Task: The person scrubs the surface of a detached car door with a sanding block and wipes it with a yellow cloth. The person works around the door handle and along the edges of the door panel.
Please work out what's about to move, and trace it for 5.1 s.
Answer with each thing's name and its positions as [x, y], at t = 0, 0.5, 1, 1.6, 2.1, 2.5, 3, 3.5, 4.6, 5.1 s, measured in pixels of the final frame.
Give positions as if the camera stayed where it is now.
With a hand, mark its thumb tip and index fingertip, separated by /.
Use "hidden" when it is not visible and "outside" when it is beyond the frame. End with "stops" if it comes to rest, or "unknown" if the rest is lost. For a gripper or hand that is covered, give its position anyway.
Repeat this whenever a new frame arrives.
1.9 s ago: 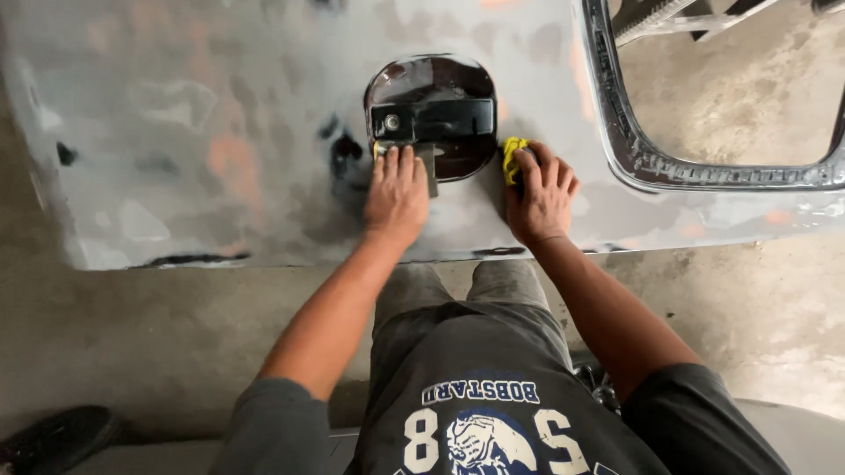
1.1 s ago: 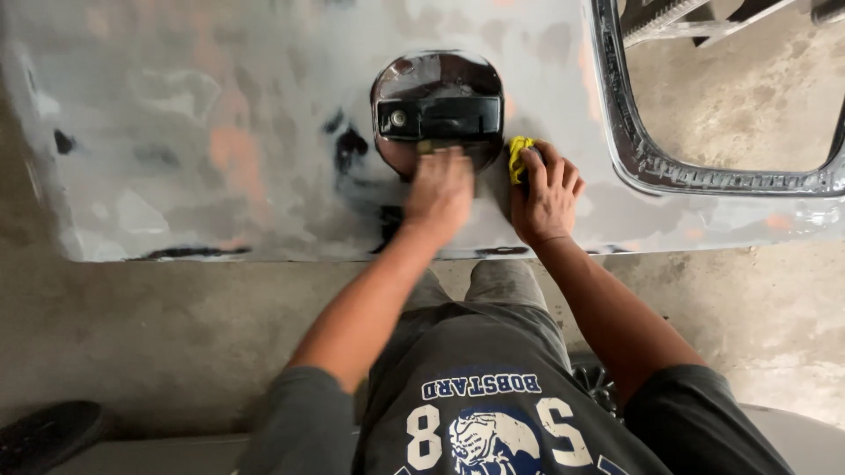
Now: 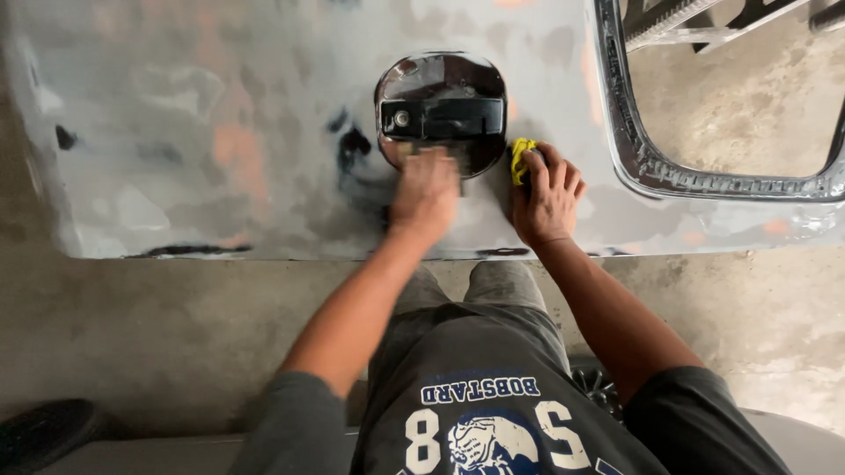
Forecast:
dark sanding block: [430, 169] [425, 166] [424, 170] [400, 168] [394, 168] [369, 195] [366, 197] [386, 208] [540, 230] [524, 217]
yellow and black cloth: [526, 164] [526, 164] [524, 165] [525, 163] [528, 155] [432, 151] [510, 148] [579, 108] [602, 184] [602, 181]
left hand: [449, 177]/[445, 162] [444, 173]/[439, 153] [439, 179]/[436, 160] [415, 180]/[408, 156] [405, 179]/[404, 156] [376, 219]/[376, 179] [389, 225]/[374, 181] [400, 233]/[403, 194] [535, 240]/[548, 210] [506, 241]/[540, 219]
right hand: [515, 189]/[524, 152] [516, 188]/[524, 152] [516, 189]/[524, 153] [516, 187]/[525, 153] [521, 178]/[525, 145] [423, 166]/[424, 141] [505, 167]/[510, 139] [571, 138]/[579, 104] [583, 200]/[600, 174] [586, 197]/[604, 170]

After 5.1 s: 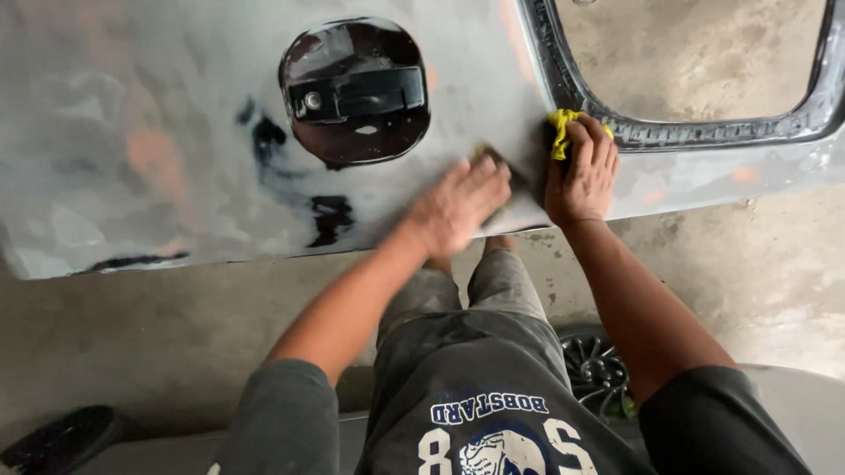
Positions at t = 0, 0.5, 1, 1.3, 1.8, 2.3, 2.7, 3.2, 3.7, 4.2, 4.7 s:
dark sanding block: [488, 183] [452, 138] [430, 99] [499, 190] [484, 171] [453, 155] [495, 185] [490, 178] [485, 179] [496, 186] [497, 183]
yellow and black cloth: [569, 135] [569, 135] [571, 135] [572, 132] [569, 132] [567, 132] [564, 121] [558, 117] [556, 117] [558, 115] [564, 120]
left hand: [473, 212]/[506, 185] [451, 158]/[472, 121] [425, 129]/[451, 82] [486, 207]/[518, 176] [458, 200]/[508, 165] [445, 178]/[472, 141] [485, 209]/[512, 180] [497, 197]/[505, 163] [493, 214]/[502, 171] [508, 220]/[518, 176] [490, 207]/[518, 171]
right hand: [554, 155]/[569, 122] [556, 152]/[569, 122] [560, 153]/[571, 121] [557, 156]/[572, 122] [556, 154]/[569, 121] [554, 152]/[568, 117] [547, 142]/[563, 108] [545, 139]/[559, 104] [545, 140]/[560, 103] [546, 140]/[562, 104] [552, 144]/[566, 109]

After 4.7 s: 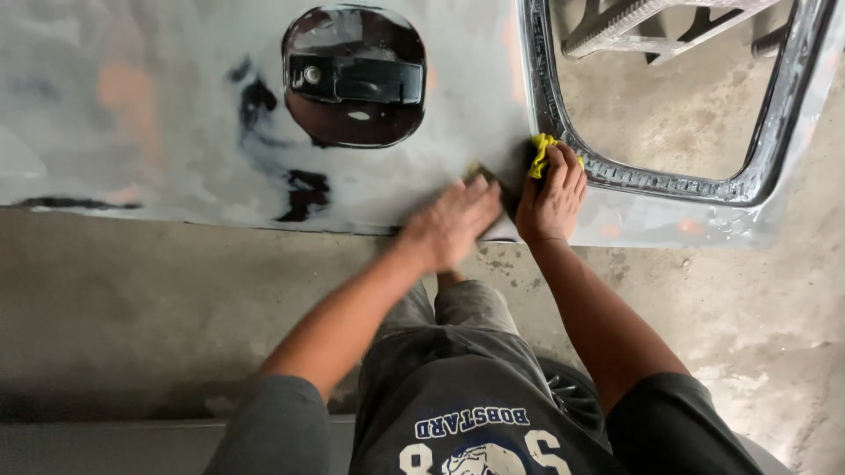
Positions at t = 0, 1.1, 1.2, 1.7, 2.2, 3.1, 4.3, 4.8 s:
dark sanding block: [478, 202] [402, 203] [357, 206] [318, 209] [317, 205] [314, 209] [356, 206] [426, 192]
yellow and black cloth: [547, 156] [559, 169] [550, 162] [493, 194] [458, 201] [421, 174] [527, 161] [551, 169]
left hand: [469, 223]/[499, 194] [408, 235]/[422, 189] [381, 243]/[383, 196] [347, 230]/[330, 191] [346, 227]/[330, 189] [345, 236]/[327, 191] [382, 235]/[372, 187] [423, 224]/[447, 183]
right hand: [532, 175]/[550, 146] [541, 183]/[556, 157] [518, 182]/[546, 152] [493, 225]/[491, 193] [452, 219]/[458, 192] [377, 219]/[393, 171] [483, 163]/[524, 141] [525, 183]/[550, 152]

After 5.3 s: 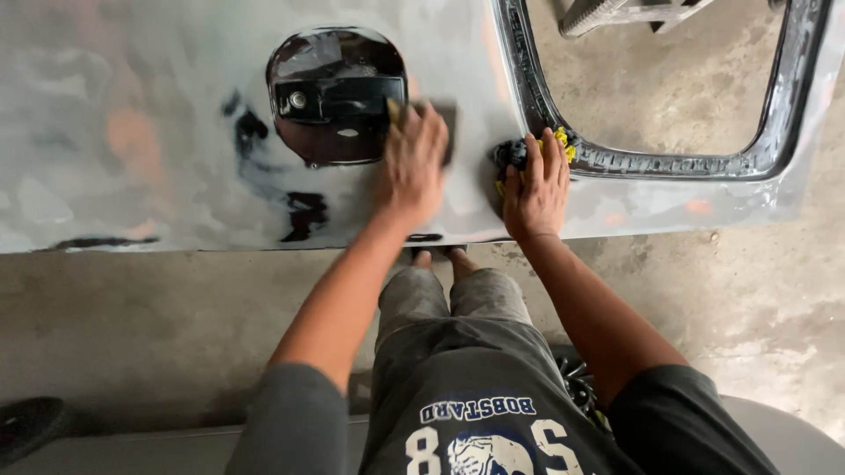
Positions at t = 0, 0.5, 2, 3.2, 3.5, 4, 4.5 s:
dark sanding block: [422, 133] [425, 114] [272, 163] [256, 153] [258, 162] [269, 176] [270, 176]
yellow and black cloth: [532, 156] [529, 157] [422, 167] [342, 153] [334, 154] stops
left hand: [447, 160]/[442, 118] [455, 156]/[446, 106] [319, 185]/[288, 143] [297, 182]/[262, 135] [295, 193]/[267, 148] [298, 213]/[276, 162] [300, 212]/[280, 161]
right hand: [510, 171]/[529, 135] [509, 172]/[527, 136] [401, 194]/[407, 154] [325, 174]/[323, 135] [314, 183]/[314, 138] stops

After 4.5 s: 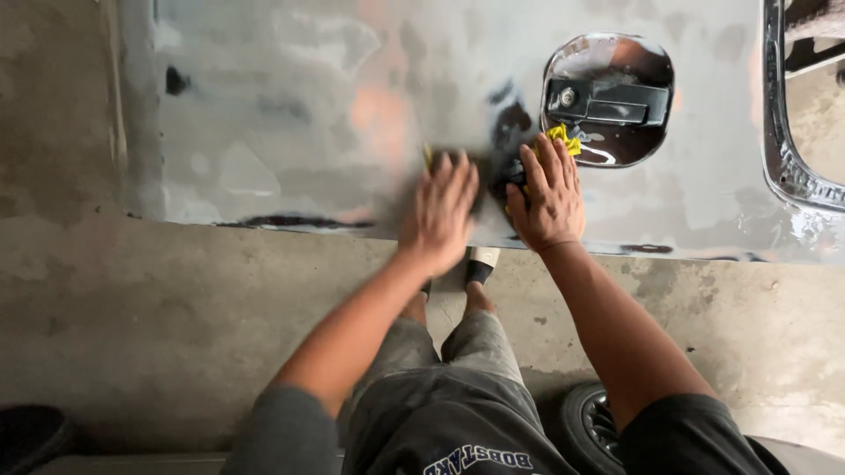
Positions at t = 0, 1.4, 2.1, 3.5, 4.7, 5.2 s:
dark sanding block: [454, 182] [393, 114] [411, 149] [416, 126] [362, 20] [451, 48]
yellow and black cloth: [541, 160] [485, 87] [490, 83] [491, 81] [494, 77] [499, 79]
left hand: [476, 221]/[473, 167] [421, 141]/[402, 90] [415, 189]/[426, 132] [415, 160]/[418, 103] [382, 41]/[371, 4] [440, 47]/[429, 12]
right hand: [512, 189]/[525, 146] [466, 99]/[474, 50] [466, 94]/[486, 49] [458, 96]/[479, 53] [468, 92]/[482, 53] [470, 96]/[486, 55]

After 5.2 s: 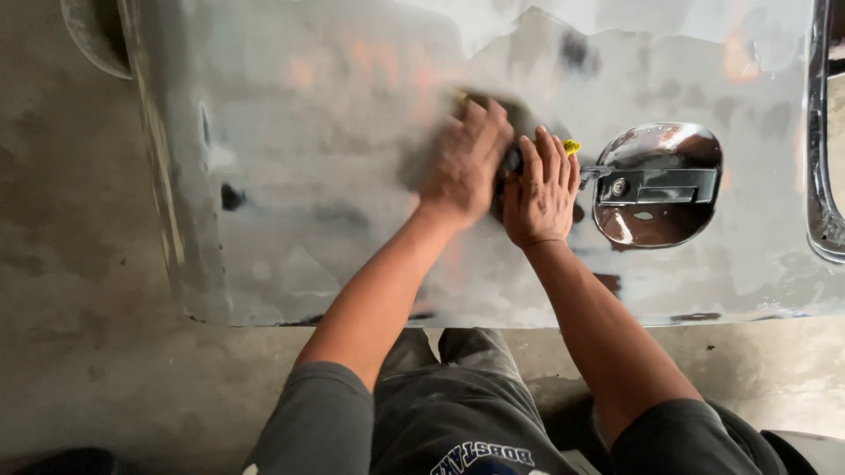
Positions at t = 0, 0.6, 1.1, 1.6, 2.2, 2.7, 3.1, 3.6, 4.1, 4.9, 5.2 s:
dark sanding block: [486, 125] [417, 169] [361, 164] [360, 171] [360, 145] [422, 149] [393, 118] [446, 149] [441, 198] [435, 106] [311, 135]
left hand: [476, 126]/[462, 91] [432, 196]/[415, 156] [383, 188]/[371, 144] [384, 183]/[381, 162] [400, 162]/[373, 127] [464, 181]/[437, 132] [433, 136]/[403, 97] [477, 180]/[466, 132] [476, 239]/[453, 185] [477, 138]/[441, 88] [357, 157]/[324, 126]

